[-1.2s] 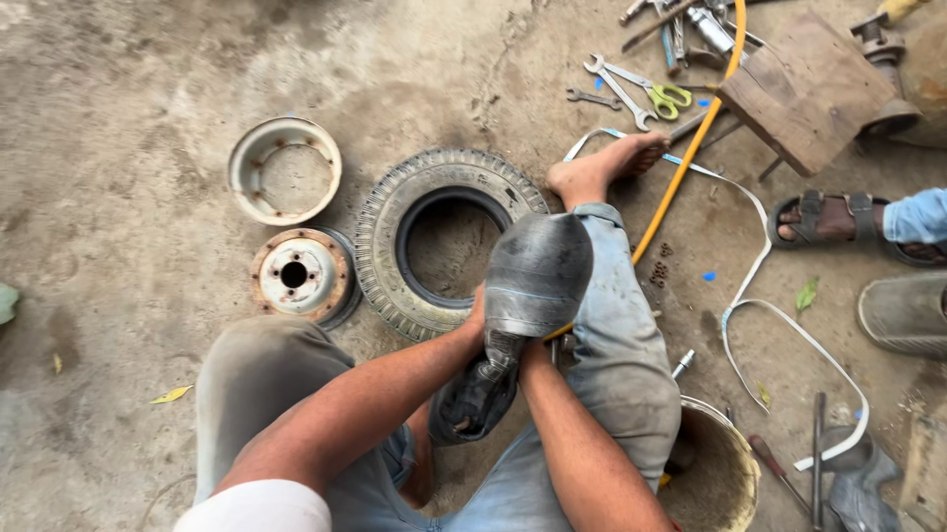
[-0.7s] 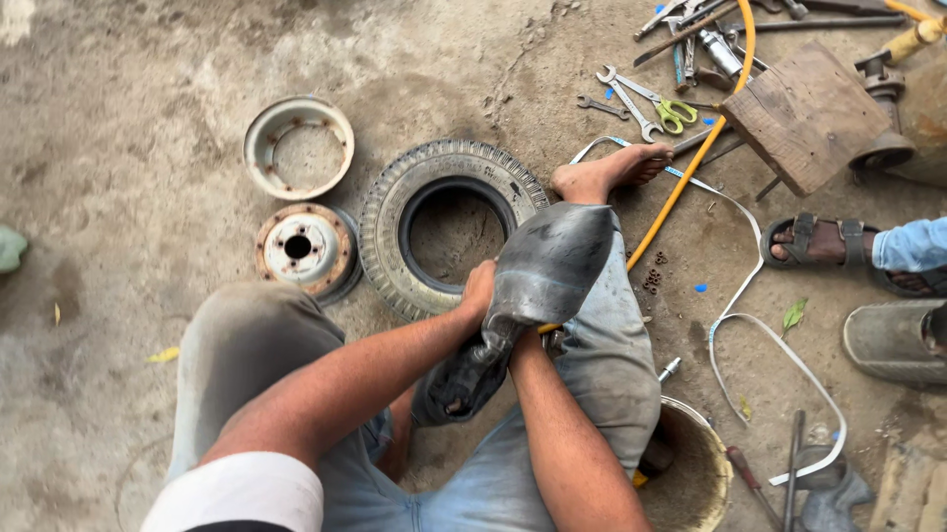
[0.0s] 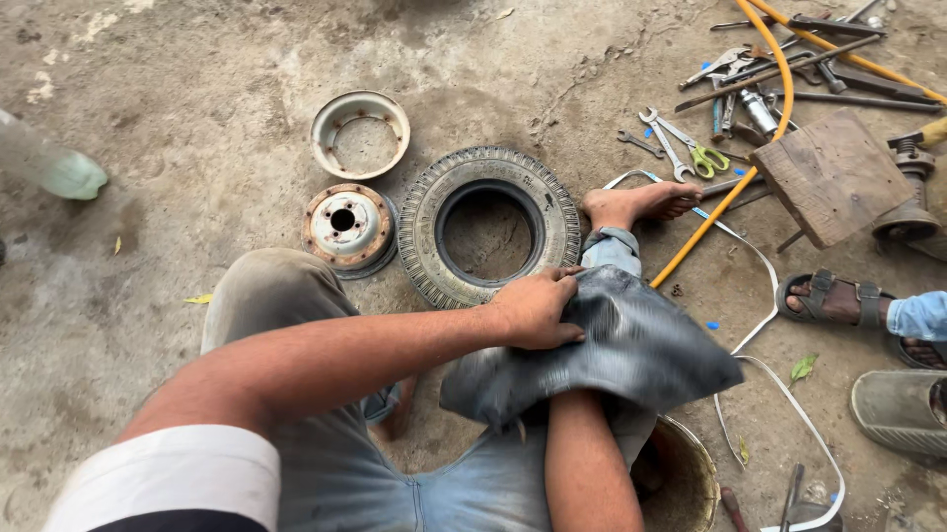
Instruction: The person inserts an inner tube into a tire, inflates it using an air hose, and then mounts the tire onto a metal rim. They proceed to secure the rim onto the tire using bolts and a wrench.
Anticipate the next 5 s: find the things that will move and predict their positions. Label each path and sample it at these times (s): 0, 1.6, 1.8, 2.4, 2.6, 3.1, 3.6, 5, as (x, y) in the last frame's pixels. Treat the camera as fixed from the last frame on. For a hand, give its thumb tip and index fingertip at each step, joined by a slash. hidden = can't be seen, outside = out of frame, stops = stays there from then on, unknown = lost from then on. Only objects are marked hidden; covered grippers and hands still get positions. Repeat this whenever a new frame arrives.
black rubber inner tube: (607, 352) (544, 248) (542, 246) (655, 237) (659, 240) (647, 195) (569, 236) (591, 261)
small worn tire: (488, 233) (488, 233) (488, 233) (511, 236) (511, 231) (506, 255) (481, 220) (450, 224)
left hand: (582, 331)/(569, 288) (518, 155)/(511, 153) unknown
right hand: (609, 314)/(594, 277) (482, 283)/(514, 272) (532, 247)/(545, 257) (682, 262)/(653, 247) (693, 262)/(660, 251) (641, 206)/(649, 196) (505, 285)/(516, 263) (492, 312)/(501, 295)

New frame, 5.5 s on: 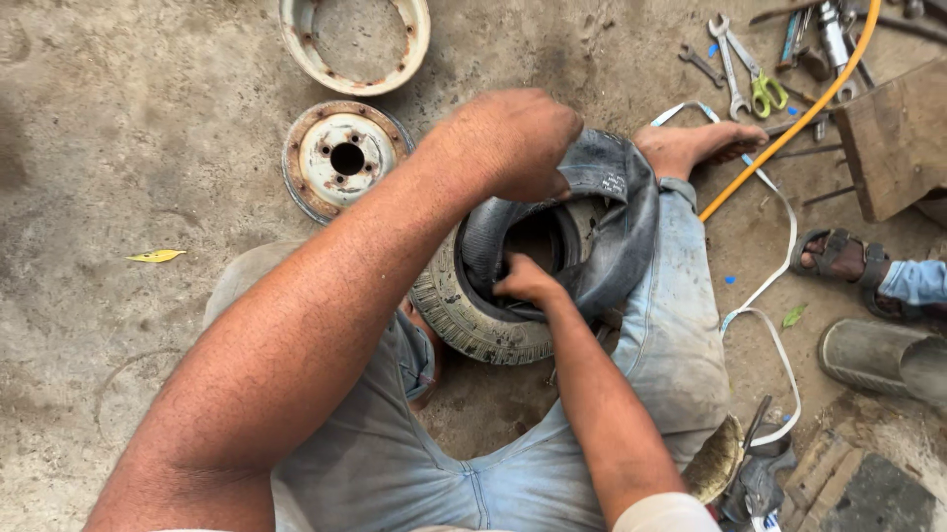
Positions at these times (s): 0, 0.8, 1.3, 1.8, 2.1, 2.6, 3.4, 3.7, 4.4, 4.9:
black rubber inner tube: (599, 229) (596, 240) (606, 226) (607, 240) (606, 240) (601, 252) (577, 274) (547, 242) (560, 247) (557, 247)
small worn tire: (511, 254) (513, 261) (501, 256) (520, 268) (520, 272) (521, 271) (509, 277) (519, 282) (534, 293) (548, 300)
left hand: (557, 194)/(552, 150) (551, 196)/(544, 163) (565, 179)/(580, 161) (575, 191)/(587, 178) (570, 205)/(581, 189) (573, 217)/(585, 196) (577, 220)/(588, 211) (572, 234)/(576, 208) (575, 241)/(580, 213) (582, 238)/(592, 215)
right hand: (496, 289)/(497, 260) (477, 302)/(495, 279) (510, 216)/(515, 208) (501, 254)/(505, 249) (483, 268)/(494, 274) (508, 231)/(507, 226) (445, 281)/(460, 251) (479, 318)/(509, 304) (501, 250)/(519, 249) (475, 282)/(505, 283)

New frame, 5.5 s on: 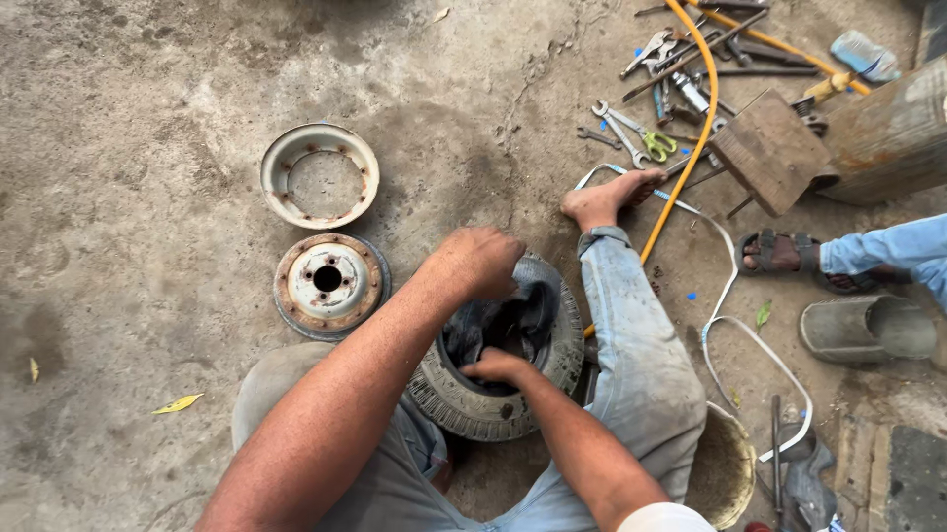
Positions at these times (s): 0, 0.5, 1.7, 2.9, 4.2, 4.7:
black rubber inner tube: (506, 318) (511, 315) (483, 320) (488, 335) (480, 311) (471, 319)
small worn tire: (493, 340) (486, 341) (486, 338) (497, 341) (500, 321) (493, 314)
left hand: (503, 285)/(505, 265) (500, 294)/(499, 269) (489, 292)/(486, 273) (482, 289)/(494, 279) (490, 271)/(495, 259) (485, 273)/(486, 255)
right hand: (459, 369)/(470, 367) (485, 309)/(498, 322) (470, 415)/(501, 393) (465, 380)/(479, 356) (446, 339)/(452, 348) (454, 317)/(480, 292)

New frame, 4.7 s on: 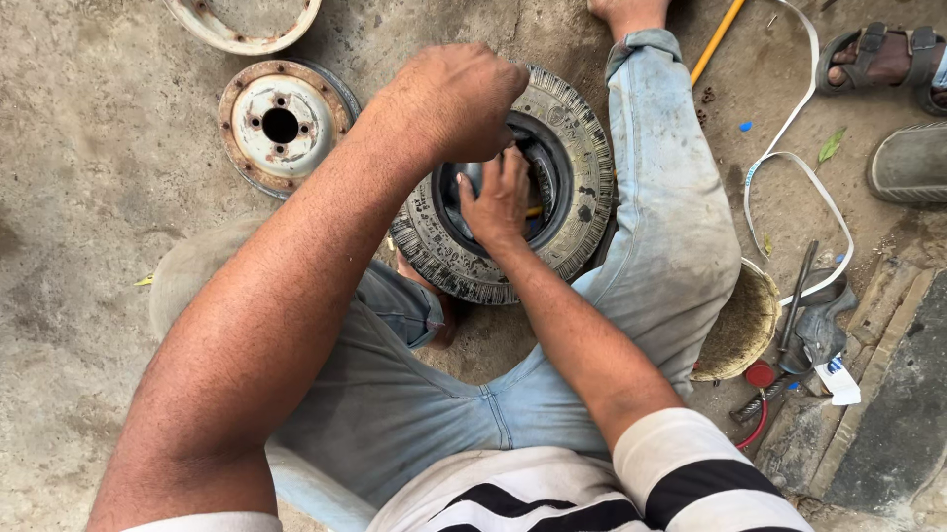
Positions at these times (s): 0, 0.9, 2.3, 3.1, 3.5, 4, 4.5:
black rubber inner tube: (481, 180) (453, 210) (531, 87) (486, 78) (479, 75) (536, 95) (536, 95)
small worn tire: (500, 185) (481, 198) (554, 103) (501, 124) (490, 107) (686, 79) (686, 79)
yellow air hose: (718, 38) (718, 38) (718, 38) (578, 244) (556, 236) (732, 214) (786, 169)
left hand: (490, 129)/(491, 102) (465, 147)/(460, 131) (578, 81)/(592, 11) (491, 114)/(473, 82) (484, 120)/(463, 86) (447, 72)/(414, 47) (473, 138)/(446, 164)
right hand: (460, 178)/(491, 145) (468, 175)/(474, 183) (458, 62)/(499, 42) (489, 265)/(501, 245) (485, 263)/(486, 259) (544, 197)/(550, 182) (532, 167)/(551, 159)

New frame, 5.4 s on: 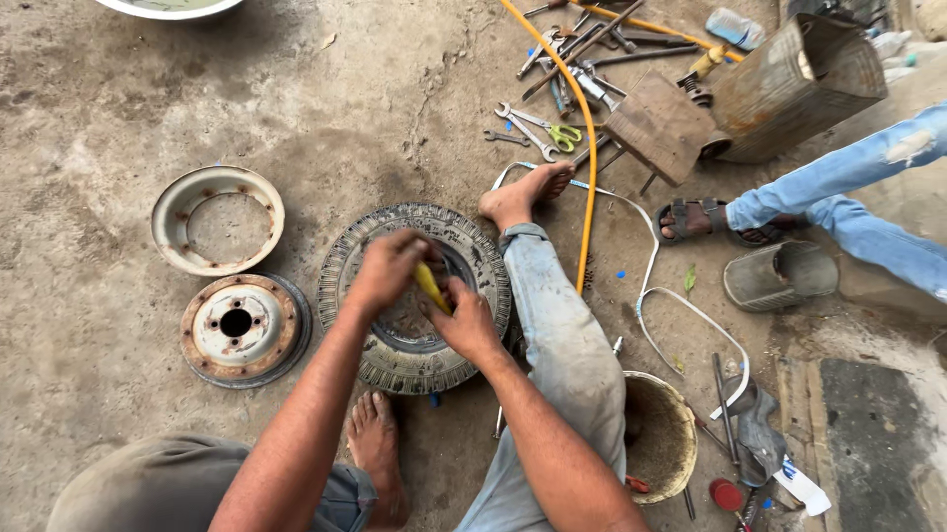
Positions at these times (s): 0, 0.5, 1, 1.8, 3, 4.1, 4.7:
yellow air hose: (586, 236) (586, 237) (566, 365) (470, 354) (474, 317) stops
left hand: (421, 240)/(432, 243) (436, 336)/(419, 325) (429, 335)/(414, 327) (392, 335)/(394, 335) (397, 329)/(395, 312) (399, 328)/(399, 308) (398, 328)/(402, 316)
right hand: (428, 303)/(440, 284) (490, 335)/(506, 305) (656, 342)/(631, 321) (462, 293)/(466, 296) (400, 323)/(408, 324) (397, 328)/(410, 331) (397, 329)/(411, 333)

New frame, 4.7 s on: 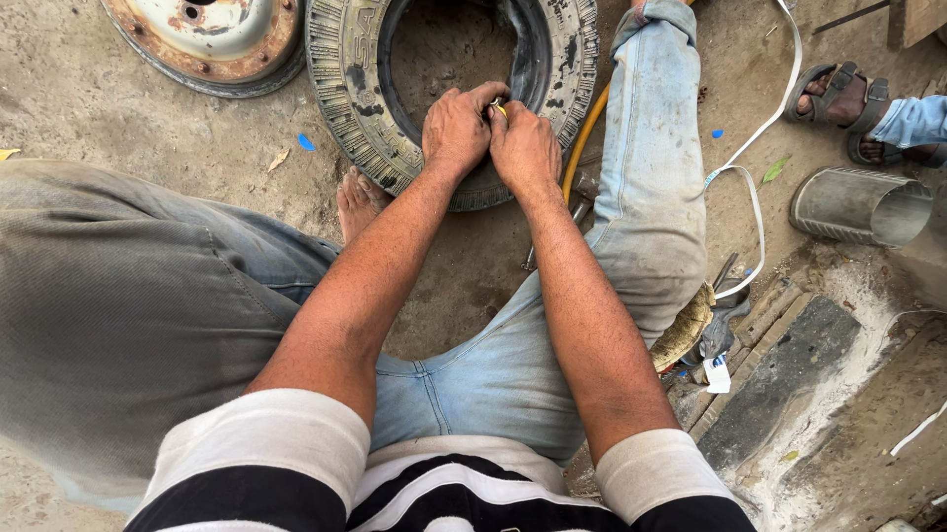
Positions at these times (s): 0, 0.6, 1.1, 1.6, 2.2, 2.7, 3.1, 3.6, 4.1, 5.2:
yellow air hose: (580, 142) (580, 143) (579, 141) (575, 144) (577, 148) (547, 225) stops
left hand: (491, 111)/(501, 97) (490, 109)/(500, 95) (490, 107)/(499, 95) (490, 109)/(497, 98) (485, 116)/(489, 84) (512, 173)/(455, 150) (499, 198)/(446, 163) (475, 183)/(451, 155) (480, 184)/(452, 159) (430, 182)/(411, 157)
right hand: (493, 114)/(504, 126) (493, 113)/(504, 123) (493, 113)/(504, 126) (492, 113)/(502, 122) (488, 120)/(500, 131) (440, 290)/(441, 258) (435, 242)/(441, 220) (440, 235)/(448, 217) (445, 231)/(450, 216) (450, 209)/(466, 205)

